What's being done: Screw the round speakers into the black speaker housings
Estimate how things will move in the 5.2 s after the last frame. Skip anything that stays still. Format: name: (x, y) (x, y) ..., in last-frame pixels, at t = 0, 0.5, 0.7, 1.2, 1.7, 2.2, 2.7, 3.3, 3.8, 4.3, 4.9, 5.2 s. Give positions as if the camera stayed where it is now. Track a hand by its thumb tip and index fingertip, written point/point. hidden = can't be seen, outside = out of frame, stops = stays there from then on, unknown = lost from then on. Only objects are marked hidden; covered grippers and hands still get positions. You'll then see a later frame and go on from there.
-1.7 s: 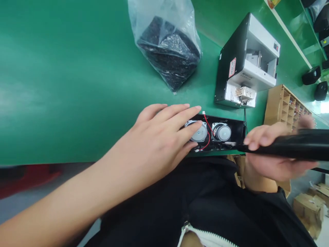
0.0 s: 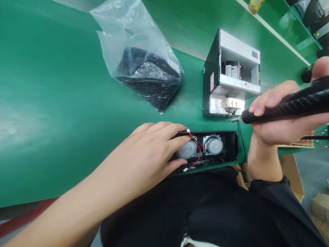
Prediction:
black electric screwdriver: (293, 105) (301, 93) (296, 89) (295, 89) (290, 127) (260, 112) (245, 109) (250, 108) (232, 132) (237, 112) (322, 83) (314, 82)
left hand: (180, 153)/(188, 143) (185, 153)/(189, 143) (187, 154)/(188, 144) (184, 151)/(189, 142) (179, 153)/(187, 145) (183, 156)/(188, 145) (182, 156)/(187, 147) (183, 154)/(189, 144) (189, 162)/(185, 147) (181, 155)/(185, 144) (181, 152)/(186, 140) (181, 153)/(187, 140)
right hand: outside/(322, 67) (320, 115)/(304, 62) (305, 106)/(283, 58) (315, 113)/(307, 53) unknown

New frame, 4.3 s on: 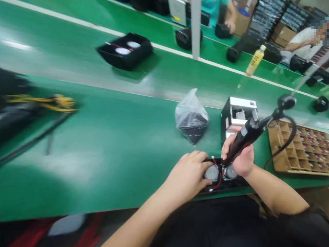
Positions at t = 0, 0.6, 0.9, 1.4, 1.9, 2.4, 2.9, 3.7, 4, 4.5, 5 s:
black electric screwdriver: (243, 139) (286, 119) (280, 119) (260, 180) (247, 175) (242, 174) (239, 181) (261, 192) (269, 194) (253, 189) (248, 176)
left hand: (207, 180)/(210, 170) (207, 177)/(210, 167) (207, 178)/(211, 167) (210, 177)/(214, 167) (211, 176)/(213, 171) (210, 177)/(212, 172) (211, 177)/(212, 174) (217, 184)/(224, 190) (216, 187)/(223, 194) (215, 184)/(220, 168) (208, 174)/(214, 176)
right hand: (257, 150)/(235, 132) (290, 125)/(268, 115) (293, 124)/(268, 108) (291, 190)/(267, 156) (268, 193)/(244, 158) (266, 189)/(236, 158) (257, 199)/(233, 164) (294, 188)/(288, 168) (320, 187)/(298, 172) (260, 202)/(264, 168) (276, 198)/(245, 155)

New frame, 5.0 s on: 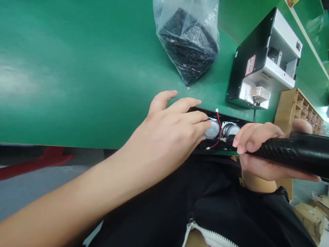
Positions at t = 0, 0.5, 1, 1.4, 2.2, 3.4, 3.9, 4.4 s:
black electric screwdriver: (290, 151) (286, 158) (286, 150) (287, 150) (290, 194) outside outside (317, 88)
black housing with two speakers: (217, 132) (218, 132) (219, 131) (218, 131) (218, 133) (227, 132) (227, 133) (230, 129)
left hand: (202, 129)/(208, 133) (204, 128)/(205, 133) (203, 130)/(206, 135) (203, 129)/(204, 134) (203, 131)/(204, 135) (200, 135)/(215, 102) (204, 138)/(211, 101) (217, 148)/(216, 97)
right hand: outside/(301, 120) (311, 206)/(292, 138) (268, 173)/(285, 112) (273, 165)/(263, 104) (258, 205)/(252, 178) outside outside outside/(320, 48)

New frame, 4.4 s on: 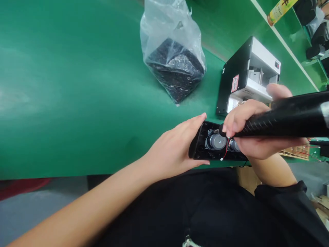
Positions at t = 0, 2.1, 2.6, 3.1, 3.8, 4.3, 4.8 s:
black electric screwdriver: (283, 119) outside hidden hidden (326, 136) (280, 171) (264, 167)
left hand: (209, 163)/(205, 114) (204, 158)/(199, 113) (202, 157)/(199, 114) (201, 158)/(198, 114) (204, 158)/(202, 114) (209, 160)/(209, 113) (210, 160)/(209, 112)
right hand: outside/(281, 86) outside unknown

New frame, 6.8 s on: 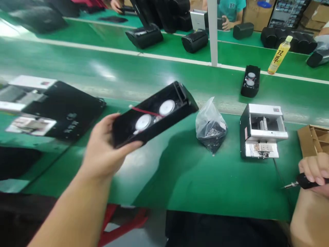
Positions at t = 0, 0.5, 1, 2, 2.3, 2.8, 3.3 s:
black electric screwdriver: hidden (319, 143) outside outside outside outside outside
black housing with two speakers: (153, 115) (191, 109) (258, 98) stops

